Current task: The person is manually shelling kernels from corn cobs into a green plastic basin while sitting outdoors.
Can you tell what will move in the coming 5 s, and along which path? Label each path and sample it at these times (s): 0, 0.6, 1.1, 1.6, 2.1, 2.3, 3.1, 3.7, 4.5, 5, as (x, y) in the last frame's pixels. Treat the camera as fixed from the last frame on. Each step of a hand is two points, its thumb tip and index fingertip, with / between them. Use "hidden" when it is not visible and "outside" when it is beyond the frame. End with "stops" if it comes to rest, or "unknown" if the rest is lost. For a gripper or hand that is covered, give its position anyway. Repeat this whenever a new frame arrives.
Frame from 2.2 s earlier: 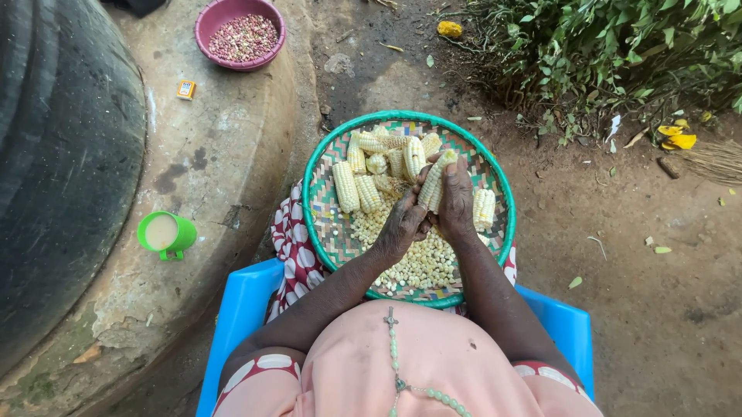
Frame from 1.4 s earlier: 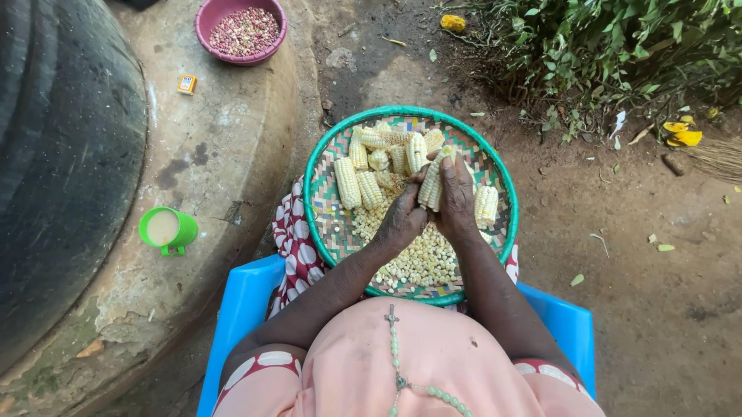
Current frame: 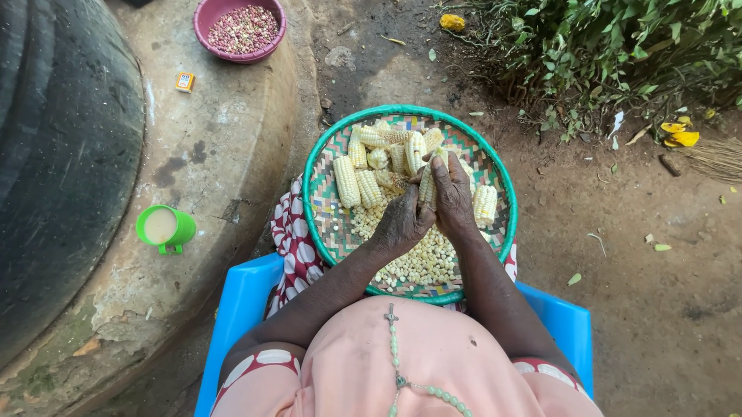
left hand: (432, 204)/(426, 178) (431, 195)/(439, 197) (414, 184)/(424, 174) (414, 204)/(418, 174) (418, 187)/(429, 175) (416, 188)/(427, 177) (424, 202)/(437, 185) (428, 199)/(427, 192) (412, 196)/(423, 174) (409, 196)/(423, 180)
right hand: (436, 158)/(424, 160) (463, 157)/(438, 155) (454, 165)/(439, 151) (440, 175)/(429, 158) (454, 164)/(438, 150) (452, 164)/(434, 150) (442, 163)/(429, 152) (437, 160)/(424, 150) (430, 162)/(419, 152) (454, 157)/(433, 151)

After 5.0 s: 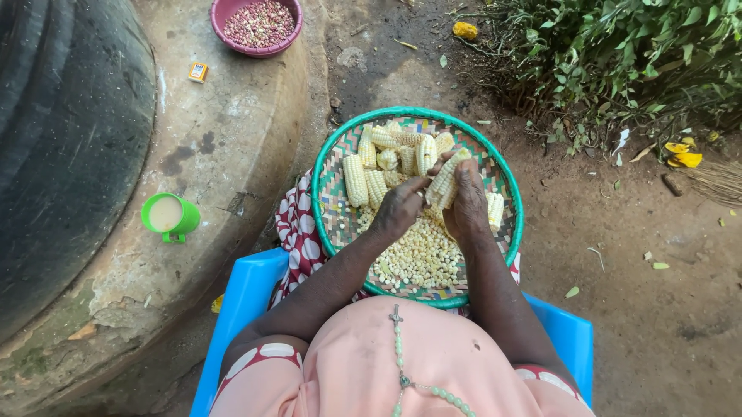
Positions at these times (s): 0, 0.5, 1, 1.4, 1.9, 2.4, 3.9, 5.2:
partly shelled white corn cob: (448, 178) (444, 177) (436, 179) (434, 181) (447, 184) (444, 190) stops
left hand: (418, 198)/(432, 183) (422, 183)/(436, 183) (417, 194)/(425, 184) (413, 192)/(422, 185) (438, 199)/(438, 175) (439, 201)/(442, 193) (432, 190)/(443, 181) (438, 196)/(446, 186)
right hand: (466, 162)/(444, 155) (447, 177)/(451, 164) (438, 178)/(442, 168) (436, 177)/(437, 170) (449, 166)/(445, 158) (460, 162)/(438, 173) (468, 165)/(447, 170) (455, 166)/(435, 175)

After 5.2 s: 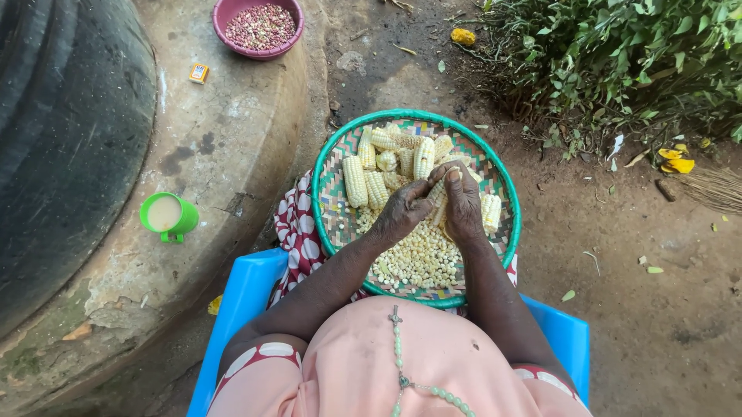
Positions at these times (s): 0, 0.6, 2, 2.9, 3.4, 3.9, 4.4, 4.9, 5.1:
right hand: (454, 168)/(435, 177) (456, 163)/(437, 173) (452, 166)/(436, 177) (449, 169)/(436, 178) (453, 170)/(438, 178) (460, 169)/(443, 177) (453, 180)/(434, 181) (463, 172)/(436, 177) (473, 167)/(437, 173)

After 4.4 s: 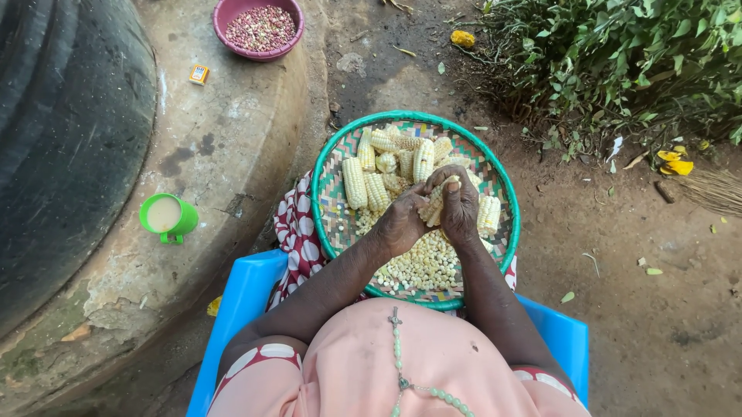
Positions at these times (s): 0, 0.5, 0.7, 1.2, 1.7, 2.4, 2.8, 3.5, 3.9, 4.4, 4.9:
left hand: (428, 200)/(437, 186) (431, 202)/(438, 187) (434, 196)/(440, 188) (434, 205)/(437, 186) (441, 197)/(444, 174) (437, 196)/(446, 177) (426, 196)/(443, 176) (432, 217)/(449, 179) (436, 201)/(445, 175) (432, 195)/(444, 178) (431, 194)/(442, 177)
right hand: (452, 182)/(433, 183) (462, 174)/(435, 179) (472, 169)/(436, 175) (444, 182)/(426, 183) (464, 167)/(437, 175) (470, 167)/(439, 177) (463, 176)/(434, 182) (461, 180)/(432, 181) (454, 180)/(430, 183) stops

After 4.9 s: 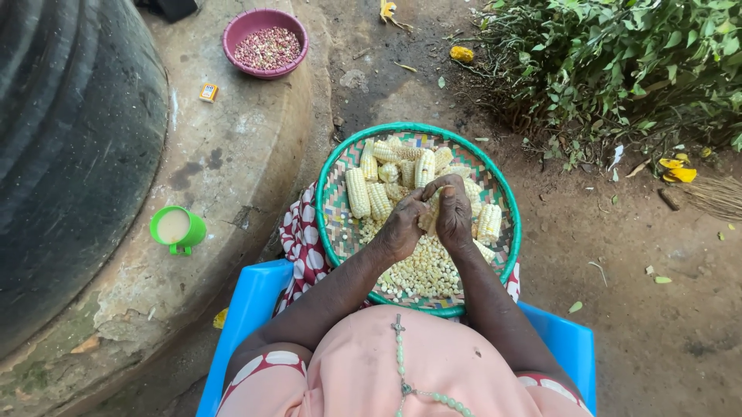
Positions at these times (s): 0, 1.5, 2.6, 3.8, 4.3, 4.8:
partly shelled white corn cob: (431, 208) (450, 199) (426, 207) (432, 201) (434, 191) (427, 190)
left hand: (431, 203)/(441, 187) (447, 217)/(437, 216) (445, 235)/(437, 239) (432, 196)/(440, 226) (439, 202)/(446, 216) (424, 201)/(432, 213)
right hand: (451, 186)/(428, 195) (481, 167)/(458, 168) (432, 201)/(412, 184) (445, 187)/(436, 185) (456, 176)/(447, 177) (443, 181)/(439, 180)

